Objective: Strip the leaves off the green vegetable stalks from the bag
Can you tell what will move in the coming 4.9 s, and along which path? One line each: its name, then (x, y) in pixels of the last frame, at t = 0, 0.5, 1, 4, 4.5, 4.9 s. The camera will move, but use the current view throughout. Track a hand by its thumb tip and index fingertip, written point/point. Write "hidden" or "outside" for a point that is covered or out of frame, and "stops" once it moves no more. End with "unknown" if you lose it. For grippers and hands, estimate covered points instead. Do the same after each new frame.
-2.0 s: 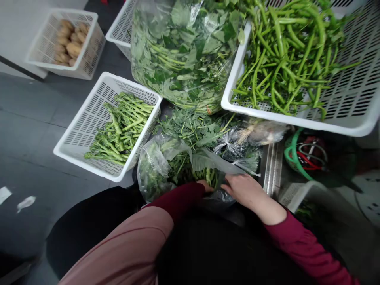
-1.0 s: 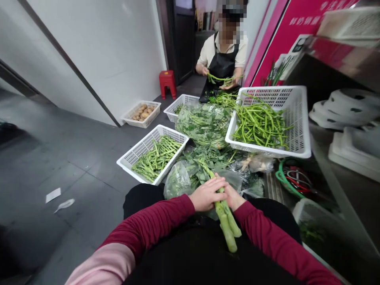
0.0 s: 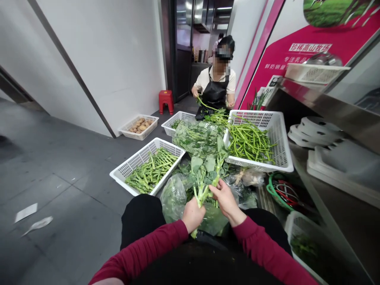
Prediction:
thick green broccolini stalk: (215, 180) (212, 182) (211, 183) (177, 170) (195, 178) (198, 178)
thick green broccolini stalk: (198, 192) (196, 192) (193, 191) (173, 172) (184, 185) (182, 188)
left hand: (203, 206)/(204, 202) (206, 196)/(203, 194) (204, 199)/(201, 196) (179, 172)/(180, 173) (194, 189)/(192, 187) (195, 190)/(192, 190)
right hand: (210, 185)/(211, 178) (205, 189)/(205, 187) (218, 166)/(220, 170) (207, 187)/(208, 187) (203, 170)/(203, 175) (205, 173)/(202, 182)

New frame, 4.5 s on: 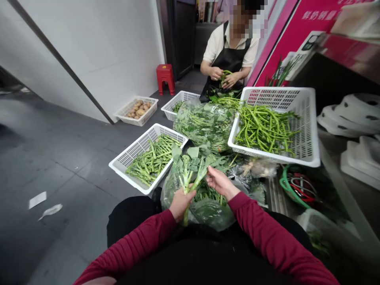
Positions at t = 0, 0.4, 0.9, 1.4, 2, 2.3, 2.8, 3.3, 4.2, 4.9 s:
thick green broccolini stalk: (199, 178) (202, 180) (190, 203) (203, 201) (211, 210) (216, 210) (203, 202) (215, 224) (207, 215) (192, 198)
thick green broccolini stalk: (186, 186) (183, 191) (182, 205) (187, 214) (191, 218) (192, 221) (185, 213) (198, 228) (192, 222) (182, 207)
left hand: (197, 192)/(195, 188) (198, 196)/(195, 193) (194, 203)/(194, 196) (198, 215)/(202, 215) (206, 229)/(201, 219) (209, 234)/(202, 225) (201, 223)/(200, 219) (205, 237)/(212, 247) (199, 224)/(208, 234) (188, 206)/(195, 213)
right hand: (208, 169)/(208, 173) (211, 175)/(208, 184) (188, 207)/(189, 191) (215, 180)/(212, 185) (209, 185)/(212, 189) (209, 195)/(213, 198) (198, 220)/(201, 226) (223, 198)/(224, 197) (224, 195)/(223, 203) (206, 172)/(202, 171)

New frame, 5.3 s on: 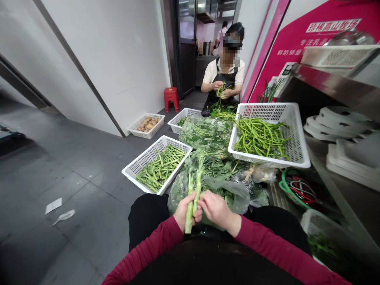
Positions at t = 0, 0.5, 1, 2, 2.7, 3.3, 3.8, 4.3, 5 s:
thick green broccolini stalk: (198, 184) (199, 190) (209, 191) (219, 191) (215, 185) (212, 185) hidden hidden hidden
thick green broccolini stalk: (190, 194) (191, 201) (197, 202) (197, 199) (193, 193) (189, 192) (199, 186) (209, 180) (215, 199)
left hand: (195, 194)/(200, 204) (196, 199)/(202, 208) (201, 203)/(209, 212) (210, 207)/(205, 206) (204, 199)/(199, 197) (200, 196)/(196, 199) unknown
right hand: (203, 197)/(203, 200) (206, 179)/(206, 179) (225, 174)/(226, 174) (217, 180)/(219, 180) (226, 179)/(230, 181) (246, 176)/(250, 177) (295, 197)/(299, 196) (313, 208)/(316, 208) (223, 182)/(222, 191)

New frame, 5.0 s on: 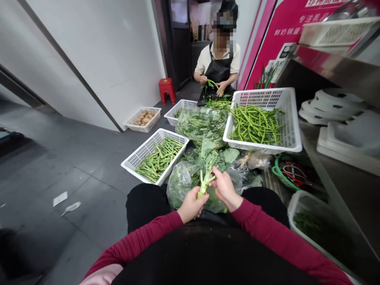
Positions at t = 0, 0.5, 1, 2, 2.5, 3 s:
thick green broccolini stalk: (204, 183) (203, 180) (198, 181) (219, 186) (228, 204) (194, 176)
left hand: (211, 194)/(206, 195) (207, 189)/(205, 195) (199, 180)/(199, 188) (210, 199)/(205, 201) (215, 217)/(208, 212) (188, 178)/(195, 195)
right hand: (211, 167)/(211, 175) (211, 164)/(210, 174) (207, 184)/(208, 186) (210, 174)/(215, 177) unknown

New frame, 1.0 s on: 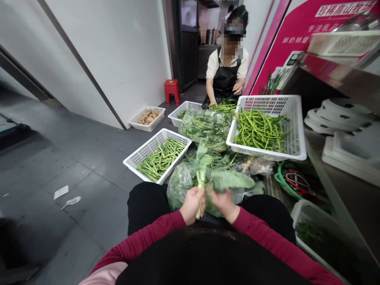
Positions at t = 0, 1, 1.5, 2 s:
thick green broccolini stalk: (201, 183) (222, 189) (230, 208) (197, 178)
left hand: (202, 182)/(201, 189) (212, 202)/(207, 203) (216, 220)/(209, 214) (191, 179)/(197, 196)
right hand: (210, 186)/(210, 189) (214, 176)/(219, 180) unknown

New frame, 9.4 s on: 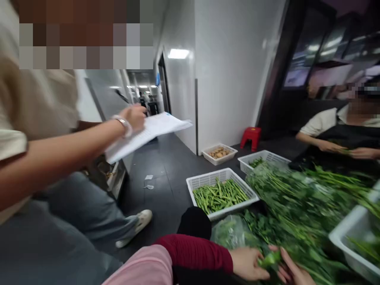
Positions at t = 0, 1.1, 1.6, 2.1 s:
leafy green broccolini stalk: (271, 259) (266, 193) (275, 200) (274, 198)
left hand: (269, 275)/(265, 260) (264, 199)/(266, 207) (270, 205)/(271, 215) (271, 205)/(268, 210)

